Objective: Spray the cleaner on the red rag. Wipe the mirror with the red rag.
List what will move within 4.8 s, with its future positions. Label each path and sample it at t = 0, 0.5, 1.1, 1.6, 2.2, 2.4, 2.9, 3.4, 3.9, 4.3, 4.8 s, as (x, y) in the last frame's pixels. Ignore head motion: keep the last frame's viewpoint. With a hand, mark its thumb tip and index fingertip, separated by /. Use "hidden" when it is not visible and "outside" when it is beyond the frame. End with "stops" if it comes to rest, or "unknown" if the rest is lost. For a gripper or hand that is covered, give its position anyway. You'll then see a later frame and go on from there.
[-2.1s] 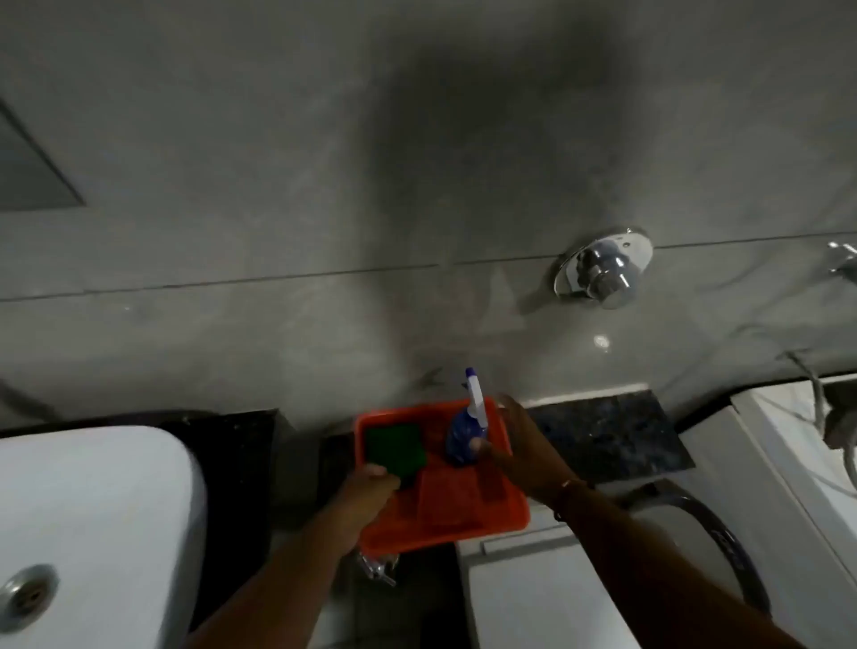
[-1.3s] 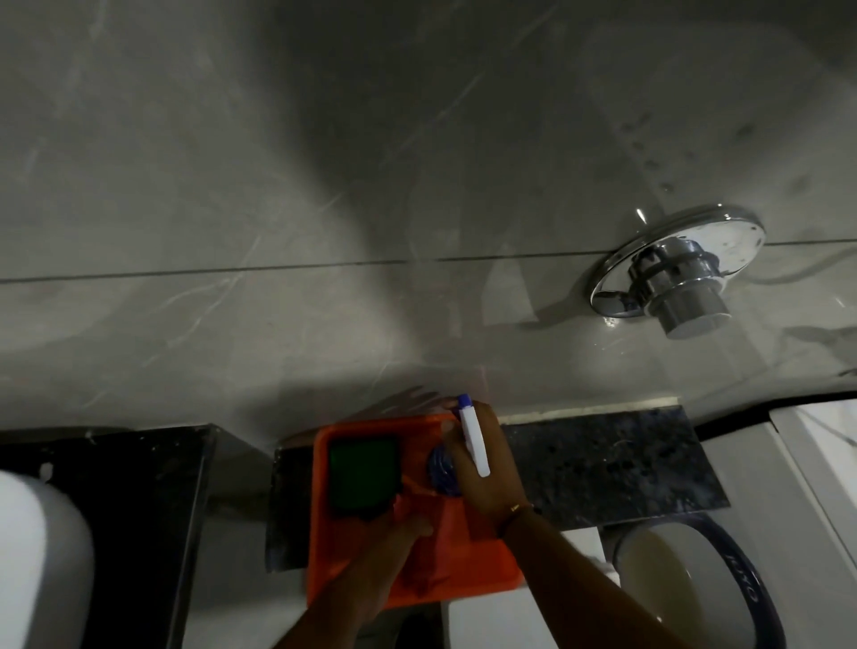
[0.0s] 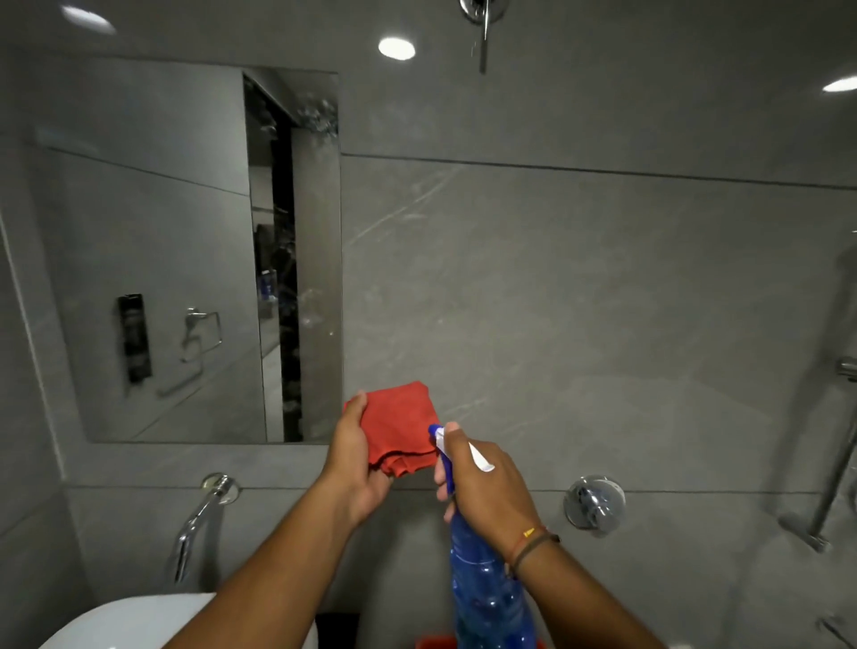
red rag: (399, 428) (409, 438) (405, 444) (404, 433) (398, 443) (404, 451) (405, 511) (413, 515) (410, 514) (374, 444) (227, 223)
blue spray bottle: (482, 562) (519, 566) (505, 562) (496, 565) (482, 583) (493, 599) outside outside outside hidden hidden
left hand: (367, 392)/(398, 404) (376, 398)/(409, 409) (371, 405)/(405, 417) (369, 396)/(405, 407) (364, 405)/(400, 417) (370, 415)/(404, 424) (372, 486)/(395, 487) (379, 494)/(395, 494) (375, 494)/(393, 493) (335, 430)/(367, 424) (165, 195)/(208, 202)
right hand: (450, 418)/(439, 480) (460, 419)/(467, 486) (445, 426)/(459, 488) (433, 433)/(448, 488) (431, 449)/(445, 509) (456, 460)/(465, 514) (520, 614)/(532, 590) unknown

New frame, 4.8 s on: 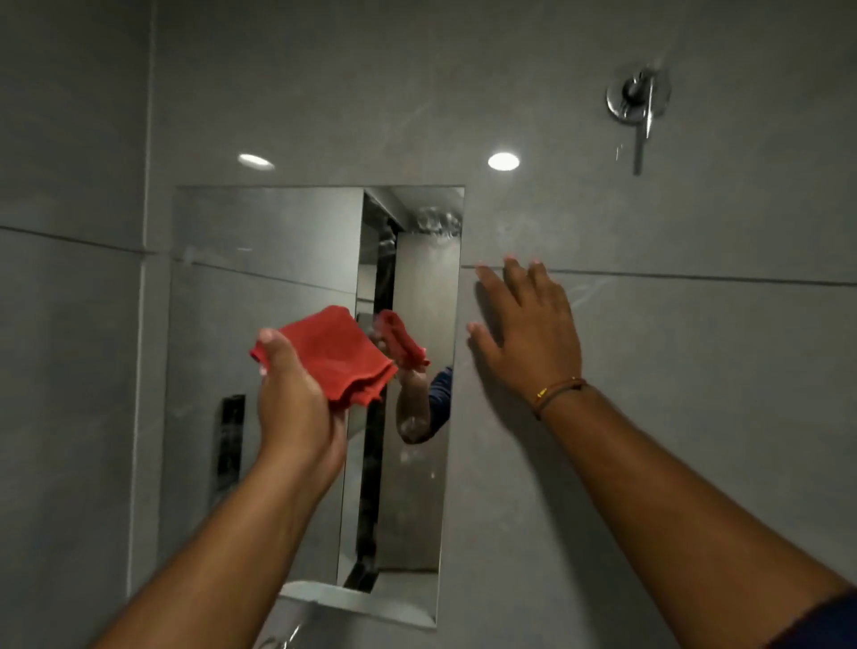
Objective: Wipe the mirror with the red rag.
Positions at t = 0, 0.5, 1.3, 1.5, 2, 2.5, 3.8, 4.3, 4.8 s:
red rag: (332, 355) (436, 213) (316, 188) (223, 198) (319, 219) (398, 275) (385, 354) (194, 375) (430, 440)
left hand: (273, 323)/(316, 325) (480, 235)/(454, 187) (329, 203)/(316, 156) (233, 195)/(209, 166) (343, 221)/(295, 193) (405, 286)/(403, 235) (370, 366)/(374, 318) (188, 378)/(151, 368) (421, 465)/(435, 422)
right hand: (472, 318)/(487, 262) (476, 297)/(492, 244) (479, 297)/(497, 244) (476, 298)/(496, 242) (485, 296)/(501, 245) (470, 319)/(488, 264) (498, 398)/(512, 346) (492, 396)/(509, 344) (499, 402)/(510, 350)

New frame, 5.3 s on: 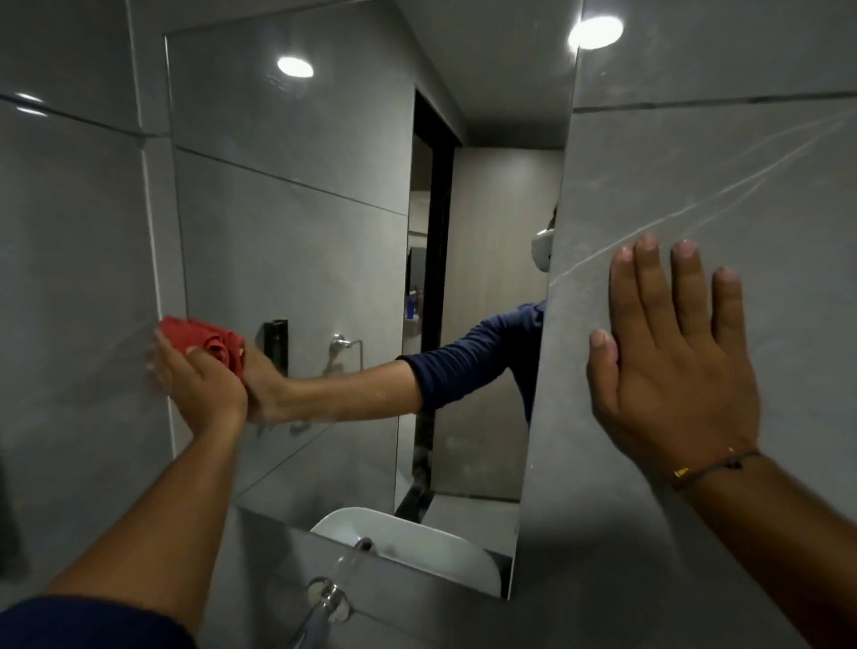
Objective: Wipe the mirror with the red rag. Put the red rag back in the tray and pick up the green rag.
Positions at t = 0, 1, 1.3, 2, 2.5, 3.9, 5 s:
red rag: (202, 344) (233, 403) (265, 440) (262, 446) (301, 489) outside outside
left hand: (191, 349)/(160, 337) (219, 411)/(193, 377) (274, 453)/(236, 448) (259, 463)/(248, 415) (316, 496)/(274, 510) outside outside
right hand: (606, 329)/(645, 244) (586, 419)/(606, 346) (582, 417)/(608, 345) (588, 422)/(605, 350) (578, 418)/(601, 348) outside outside

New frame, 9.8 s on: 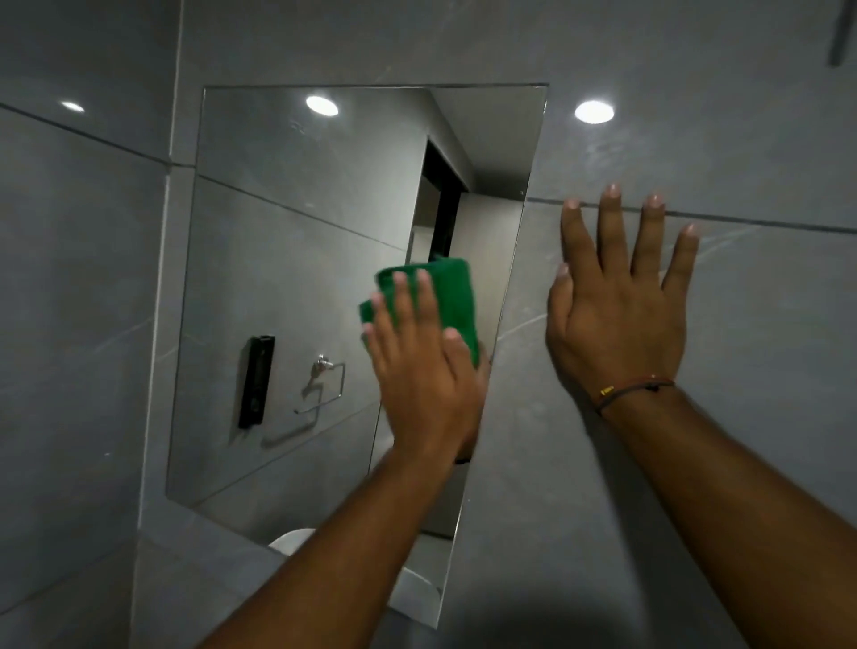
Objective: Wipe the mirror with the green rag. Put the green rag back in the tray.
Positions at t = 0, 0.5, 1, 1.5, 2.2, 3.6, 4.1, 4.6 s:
green rag: (428, 308) (300, 321) (340, 370) (368, 429) (389, 460) (417, 582) outside outside
left hand: (447, 326)/(414, 274) (280, 340)/(277, 287) (356, 381)/(310, 358) (336, 452)/(355, 399) (402, 477)/(363, 438) (436, 603)/(401, 582) outside outside
right hand: (572, 266)/(595, 196) (533, 336)/(548, 267) (532, 333)/(545, 267) (534, 339)/(547, 273) (528, 338)/(545, 270) (571, 428)/(569, 363) outside outside

